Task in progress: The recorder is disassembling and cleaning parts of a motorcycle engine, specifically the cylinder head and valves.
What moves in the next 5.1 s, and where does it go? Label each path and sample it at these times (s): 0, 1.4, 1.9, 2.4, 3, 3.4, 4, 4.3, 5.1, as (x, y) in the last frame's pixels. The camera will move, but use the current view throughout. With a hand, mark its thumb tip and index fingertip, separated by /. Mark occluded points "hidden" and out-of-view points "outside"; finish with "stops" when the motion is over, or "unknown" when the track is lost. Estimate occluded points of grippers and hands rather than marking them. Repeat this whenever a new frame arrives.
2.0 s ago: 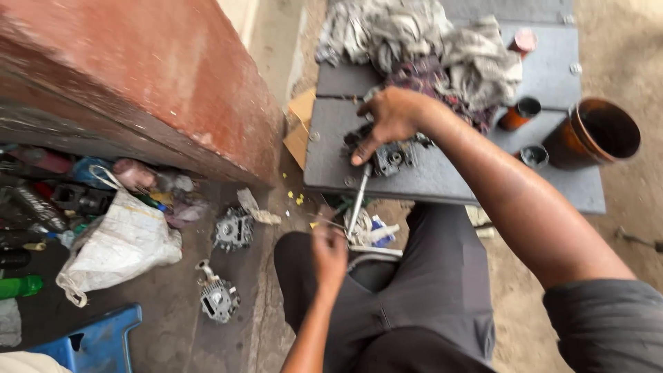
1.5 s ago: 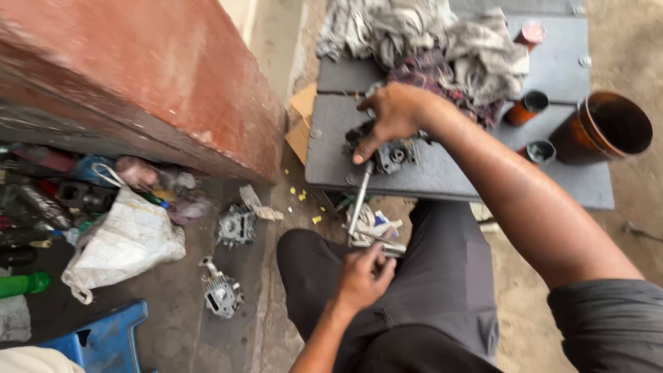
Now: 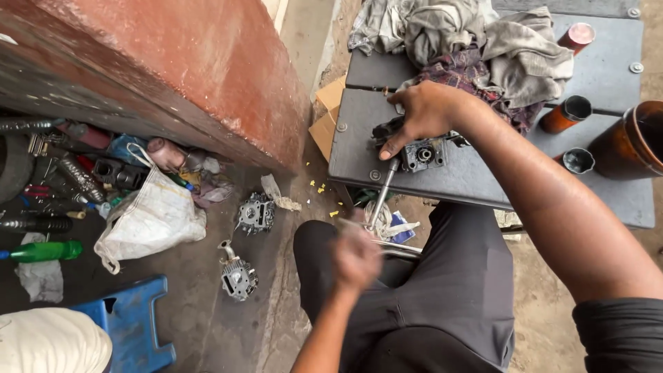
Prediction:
grey metal cylinder head: (418, 149) (418, 159) (417, 166) (416, 161) (419, 164) (421, 157) (421, 162) (419, 156) (415, 145)
left hand: (377, 235)/(372, 213) (380, 211)/(378, 205) (369, 219)/(390, 220) (386, 221)/(382, 218) (374, 212)/(391, 215) (390, 216)/(386, 212) (376, 206)/(395, 213) (376, 215)/(390, 219) (410, 256)/(409, 255)
right hand: (384, 163)/(394, 96) (381, 169)/(387, 127) (384, 179)/(384, 137) (384, 177)/(386, 136) (386, 175)/(387, 134) (386, 171)/(389, 130) (386, 173)/(387, 132) (389, 169)/(388, 122) (387, 159)/(395, 99)

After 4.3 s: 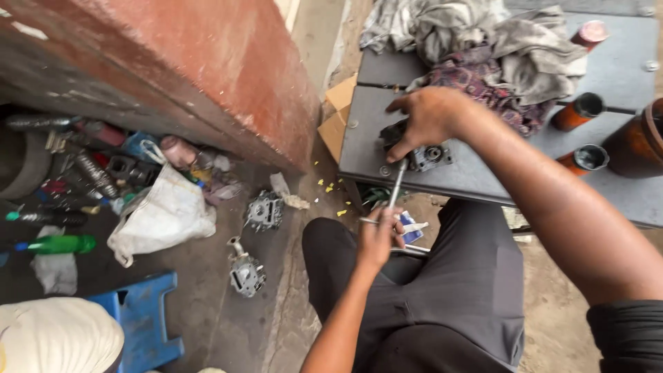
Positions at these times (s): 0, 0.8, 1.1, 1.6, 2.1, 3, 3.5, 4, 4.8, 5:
T-handle socket wrench: (394, 198) (386, 196) (386, 198) (384, 204) (384, 204) (385, 189) (383, 180) (389, 184) stops
grey metal cylinder head: (425, 151) (421, 141) (424, 143) (422, 143) (424, 147) (423, 123) stops
silver open-end spanner: hidden hidden hidden hidden hidden (518, 145) (518, 145) (518, 145) (510, 161) (496, 186)
left hand: (382, 212)/(396, 215) (416, 252)/(415, 252) (411, 250)/(405, 254) (368, 223)/(371, 220) (414, 252)/(409, 242) (388, 204)/(383, 196) (385, 200)/(382, 193) (391, 201)/(386, 192) stops
right hand: (395, 165)/(393, 117) (393, 155)/(400, 95) (391, 152)/(402, 93) (390, 157)/(400, 102) (389, 158)/(398, 104) (458, 53)/(475, 29) unknown

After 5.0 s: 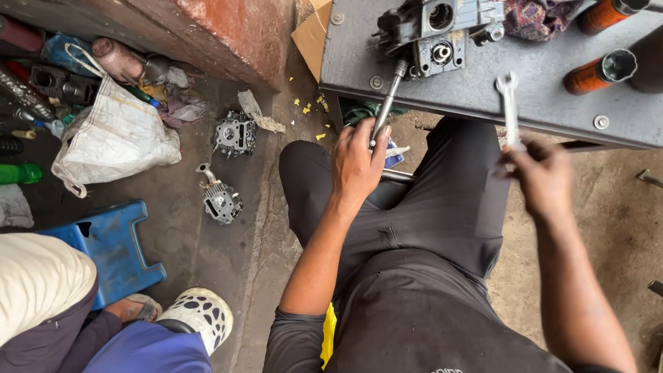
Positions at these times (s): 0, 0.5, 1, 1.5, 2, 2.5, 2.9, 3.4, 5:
T-handle socket wrench: (385, 109) (383, 107) (383, 106) (381, 109) (384, 109) (385, 108) (393, 112) (395, 114) (556, 49)
silver open-end spanner: (510, 114) (430, 95) (435, 79) (444, 67) (422, 72) (432, 73) (433, 77) (444, 87) (529, 59)
left hand: (387, 129)/(381, 124) (374, 121)/(391, 122) (392, 134)/(389, 120) (418, 162)/(406, 157) (425, 156)/(409, 160) (417, 149)/(406, 162) (350, 126)/(351, 149) (360, 130)/(360, 150) (498, 113)/(512, 98)
right hand: (509, 147)/(510, 137) (447, 122)/(452, 111) (455, 89)/(462, 80) (459, 72)/(478, 55) (423, 50)/outside (432, 34)/outside (428, 44)/outside (467, 90)/(478, 74) (443, 58)/outside

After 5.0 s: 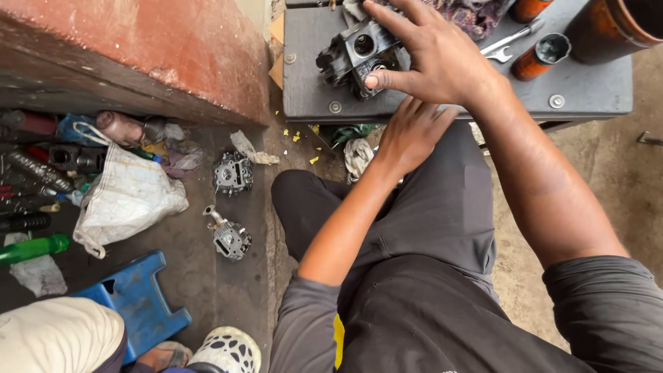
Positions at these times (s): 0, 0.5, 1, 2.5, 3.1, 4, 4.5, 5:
grey cleaning rag: hidden hidden outside (338, 165) (365, 209) (385, 198) (296, 154) (358, 169)
left hand: (444, 121)/(453, 106) (325, 200)/(324, 192) (348, 194)/(345, 186) (327, 168)/(334, 166) (388, 218)/(368, 186) (382, 210)/(360, 182) (301, 150)/(281, 142) (343, 162)/(332, 158)

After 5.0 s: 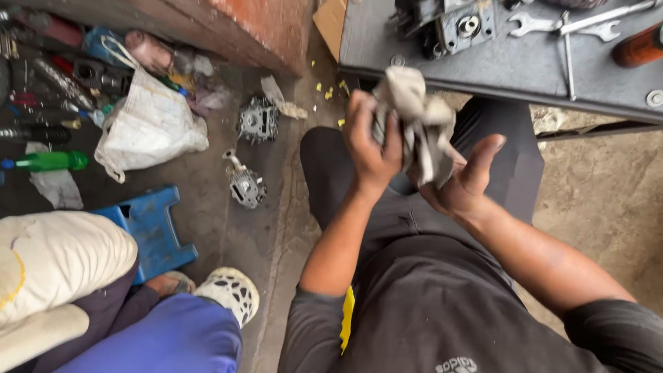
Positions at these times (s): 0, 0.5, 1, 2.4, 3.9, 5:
grey cleaning rag: (414, 122) (373, 120) (377, 117) (363, 155) (425, 117) (472, 110)
left hand: (399, 112)/(387, 105) (438, 167)/(401, 106) (393, 120)/(396, 108) (446, 164)/(438, 110) (491, 263)/(520, 167) (466, 240)/(438, 139)
right hand: (501, 143)/(402, 116) (639, 125)/(502, 81) (548, 155)/(432, 79) (413, 165)/(409, 122) (454, 113)/(450, 94) (490, 110)/(449, 93)

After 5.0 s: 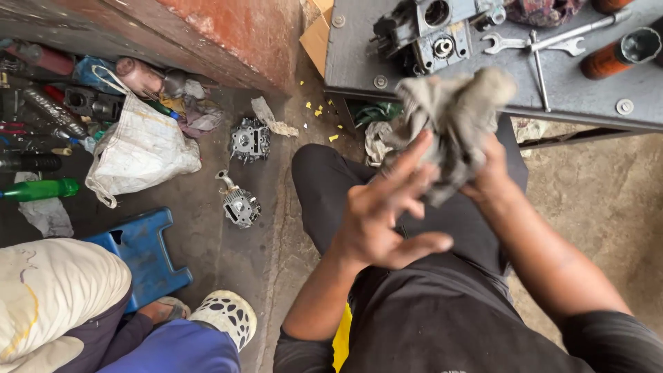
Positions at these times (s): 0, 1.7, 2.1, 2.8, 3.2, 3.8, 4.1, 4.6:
grey metal cylinder head: (435, 29) hidden (429, 17) (399, 11) (398, 32) (405, 30) (406, 30) (398, 42)
grey cleaning rag: (454, 122) (529, 91) (535, 87) (538, 95) (535, 98) (530, 99) (536, 92) (393, 45)
right hand: (470, 122)/(431, 106) (526, 86)/(544, 73) (525, 76)/(544, 77) (535, 85)/(550, 87) (538, 91)/(551, 93) (554, 79)/(557, 92) (550, 64)/(584, 63) (397, 53)/outside

